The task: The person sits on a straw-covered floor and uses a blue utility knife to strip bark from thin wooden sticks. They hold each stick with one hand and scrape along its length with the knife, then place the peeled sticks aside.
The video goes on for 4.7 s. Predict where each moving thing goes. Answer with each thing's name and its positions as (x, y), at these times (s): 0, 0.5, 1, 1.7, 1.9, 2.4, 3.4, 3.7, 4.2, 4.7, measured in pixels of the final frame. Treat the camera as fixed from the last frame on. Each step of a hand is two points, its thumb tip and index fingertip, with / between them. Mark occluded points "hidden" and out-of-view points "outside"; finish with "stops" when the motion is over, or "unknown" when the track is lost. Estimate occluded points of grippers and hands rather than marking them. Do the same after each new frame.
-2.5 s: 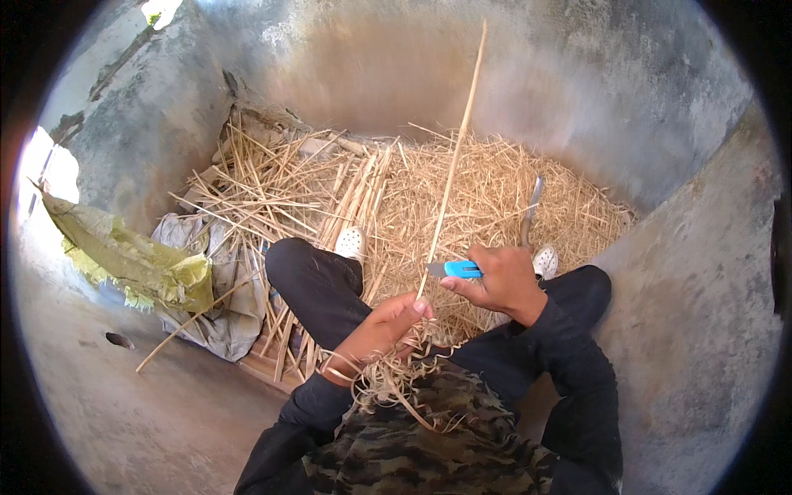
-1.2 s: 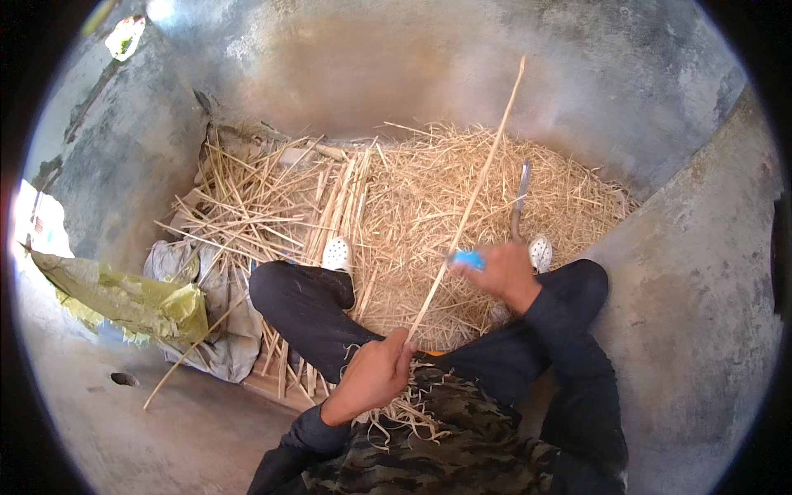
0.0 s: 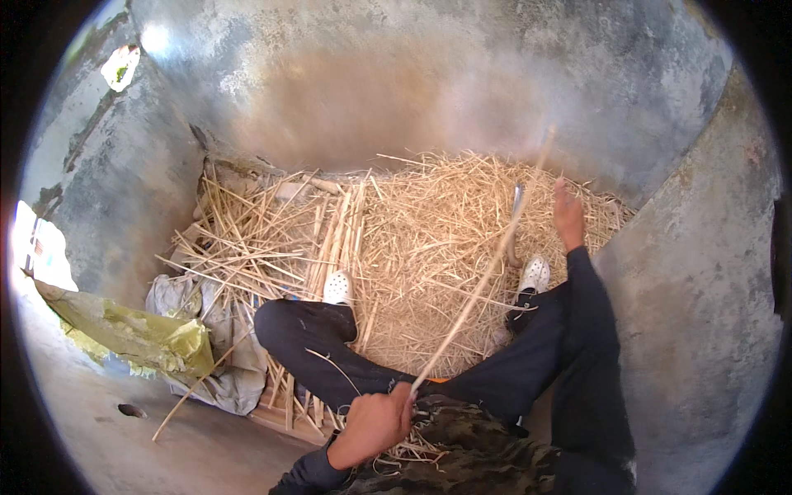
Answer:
long thin wooden stick: (490, 267) (476, 190) (441, 150) (406, 162) (430, 175) (430, 166) (478, 221) (436, 171) (454, 200) (487, 228)
blue utility knife: hidden (485, 229) (437, 296) (432, 225) (461, 189) (465, 260) (532, 161) (461, 274) (482, 189) (544, 134)
left hand: (413, 399)/(403, 399) (440, 346)/(454, 349) (394, 322)/(395, 323) (387, 313)/(387, 320) (403, 324)/(403, 329) (387, 327)/(384, 335) (405, 360)/(403, 364) (395, 341)/(394, 347) (390, 376)/(385, 381) (396, 393)/(395, 393)
right hand: (558, 184)/(560, 216) (460, 231)/(453, 245) (417, 312)/(454, 292) (414, 245)/(454, 223) (444, 201)/(481, 187) (453, 264)/(469, 259) (519, 154)/(534, 166) (452, 278)/(473, 274) (472, 196)/(499, 192) (536, 135)/(559, 146)

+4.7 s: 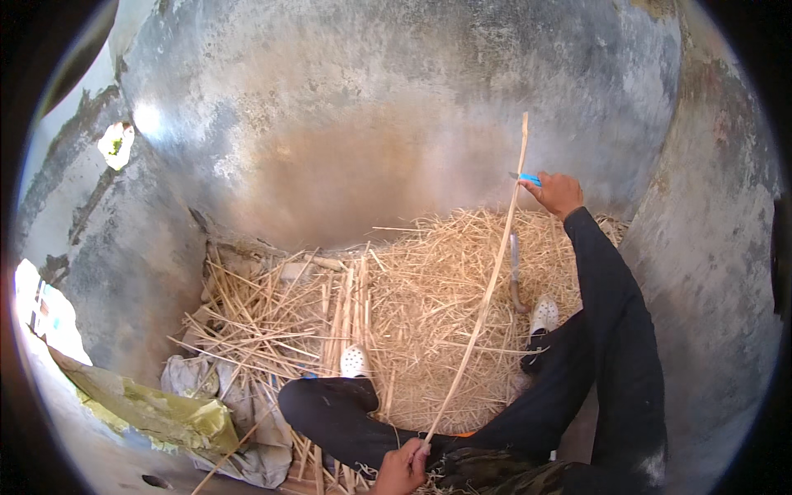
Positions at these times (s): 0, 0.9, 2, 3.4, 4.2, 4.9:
long thin wooden stick: (491, 285) (480, 283) (405, 247) (439, 223) (448, 265) (440, 246)
blue utility knife: (531, 179) (553, 178) (432, 312) (451, 327) (468, 251) (453, 304)
left hand: (427, 451)/(426, 451) (371, 437)/(370, 440) (404, 389)/(403, 392) (419, 374)/(416, 373) (427, 404)/(426, 402) (422, 401)/(419, 395)
right hand: (524, 183)/(547, 187) (561, 151)/(556, 181) (418, 331)/(452, 307) (439, 338)/(464, 326) (466, 270)/(486, 244) (453, 307)/(472, 325)

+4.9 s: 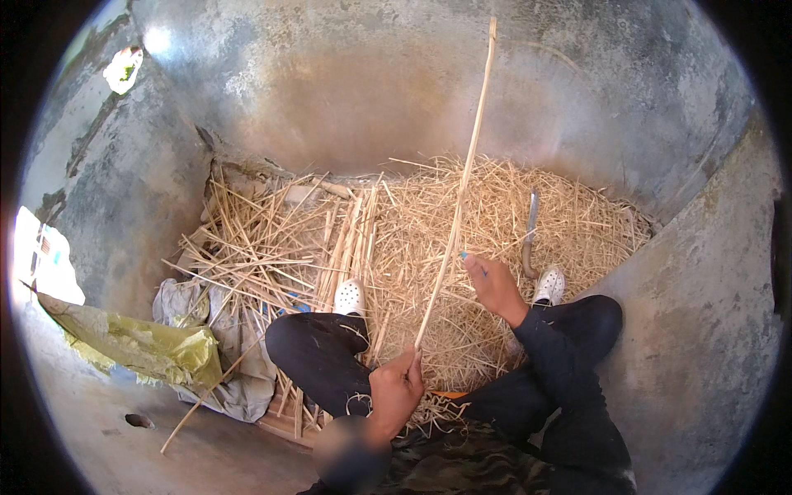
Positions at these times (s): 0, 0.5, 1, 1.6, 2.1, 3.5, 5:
long thin wooden stick: (463, 191) (456, 180) (474, 205) (523, 143) (443, 145) (418, 174) (471, 166)
blue utility knife: (465, 256) (471, 271) (489, 222) (526, 182) (442, 290) (490, 178) (474, 252)
left hand: (416, 358)/(414, 350) (411, 366)/(404, 354) (414, 388)/(412, 379) (451, 314)/(447, 313) (410, 313)/(407, 304) (384, 321)/(382, 316) (412, 351)/(411, 352)
right hand: (466, 260)/(481, 283) (461, 284)/(489, 278) (477, 237)/(512, 223) (516, 175)/(526, 194) (426, 305)/(463, 291) (478, 194)/(501, 202) (461, 253)/(484, 250)

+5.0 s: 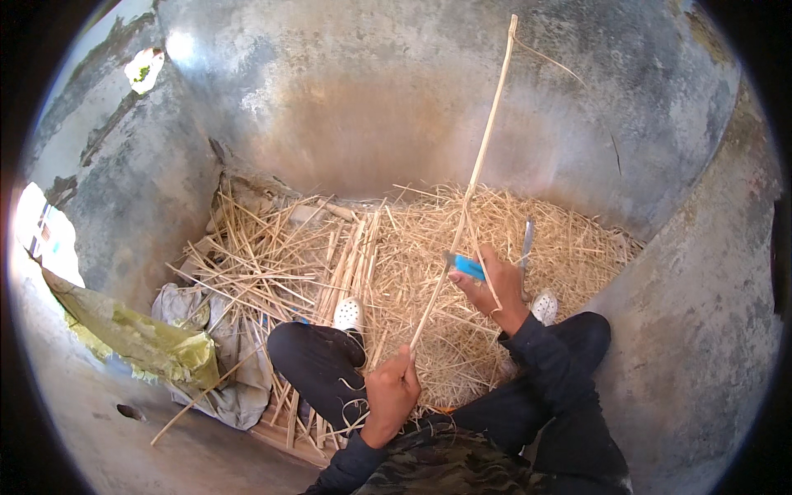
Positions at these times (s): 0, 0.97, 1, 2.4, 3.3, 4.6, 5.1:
long thin wooden stick: (470, 191) (457, 194) (463, 194) (455, 213) (485, 207) (459, 199) (483, 232)
blue utility knife: (470, 267) (431, 316) (439, 295) (466, 247) (461, 285) (458, 257) (501, 232)
left hand: (410, 357)/(409, 359) (398, 339)/(395, 331) (397, 339)/(394, 331) (409, 341)/(410, 340) (405, 369)/(406, 357) (400, 355)/(398, 352) (428, 358)/(428, 352)
right hand: (458, 267)/(479, 266) (421, 318)/(454, 309) (421, 313)/(454, 304) (455, 260)/(482, 247) (451, 300)/(473, 294) (446, 270)/(481, 261) (489, 249)/(516, 233)

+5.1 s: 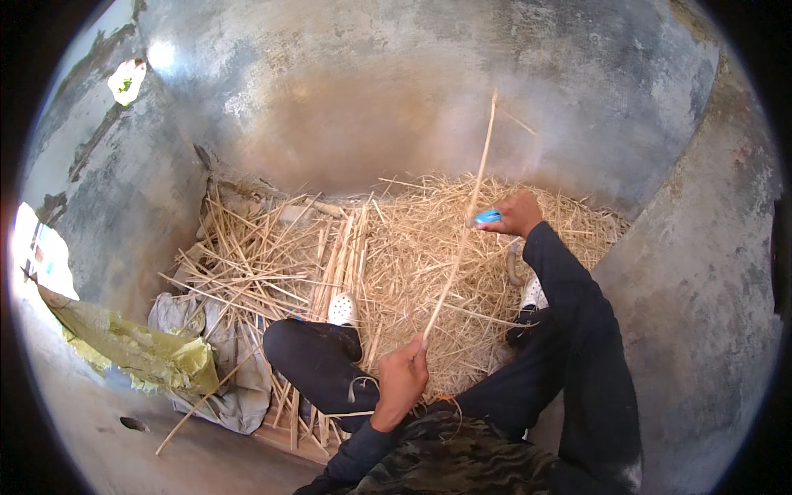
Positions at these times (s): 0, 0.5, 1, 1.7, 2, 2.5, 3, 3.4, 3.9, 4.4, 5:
long thin wooden stick: (470, 218) (450, 192) (439, 186) (467, 221) (470, 223) (456, 208) (448, 210) (463, 215) (453, 219) (454, 237) (449, 236)
blue utility knife: (489, 218) (462, 225) (449, 285) (481, 234) (486, 230) (451, 317) (452, 304) (462, 308) (450, 313) (475, 248) (473, 236)
left hand: (424, 347)/(424, 341) (411, 326)/(409, 318) (418, 329)/(424, 326) (425, 356)/(423, 356) (423, 353)/(423, 353) (415, 349)/(421, 348) (420, 357)/(427, 353) (423, 365)/(428, 362) (413, 370)/(417, 367) (420, 385)/(419, 383) (417, 383)/(416, 380)
right hand: (478, 236)/(504, 218) (464, 203)/(477, 240) (440, 292)/(470, 288) (470, 242)/(499, 239) (474, 236)/(502, 239) (437, 323)/(466, 324) (440, 310)/(471, 304) (448, 322)/(476, 309) (439, 326)/(472, 316) (459, 265)/(486, 274) (459, 241)/(489, 246)

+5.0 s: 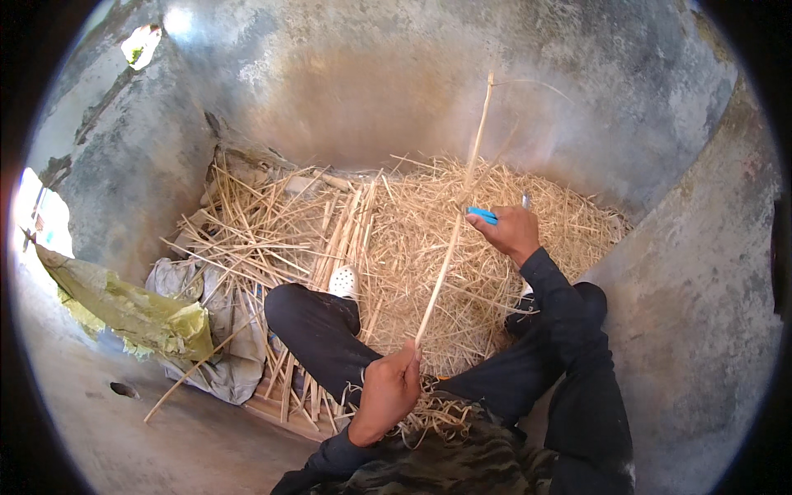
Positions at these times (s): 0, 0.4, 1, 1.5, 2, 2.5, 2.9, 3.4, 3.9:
long thin wooden stick: (462, 210) (460, 192) (461, 213) (450, 188) (499, 176) (451, 177) (454, 175) (457, 174) (469, 175)
blue utility knife: (483, 215) (454, 278) (480, 240) (451, 286) (462, 275) (442, 288) (442, 284) (451, 251) (470, 236)
left hand: (417, 357)/(417, 354) (409, 348)/(408, 344) (409, 359)/(408, 358) (407, 337)/(405, 334) (406, 336)/(407, 326) (401, 328)/(400, 324) (402, 328)/(403, 322) (404, 326)/(404, 323) (414, 328)/(412, 328)
right hand: (470, 218)/(498, 227) (439, 290)/(470, 282) (468, 248)/(492, 253) (435, 303)/(472, 284) (449, 281)/(471, 287) (443, 300)/(451, 279) (427, 299)/(467, 285) (432, 274)/(471, 269) (439, 284)/(475, 276)

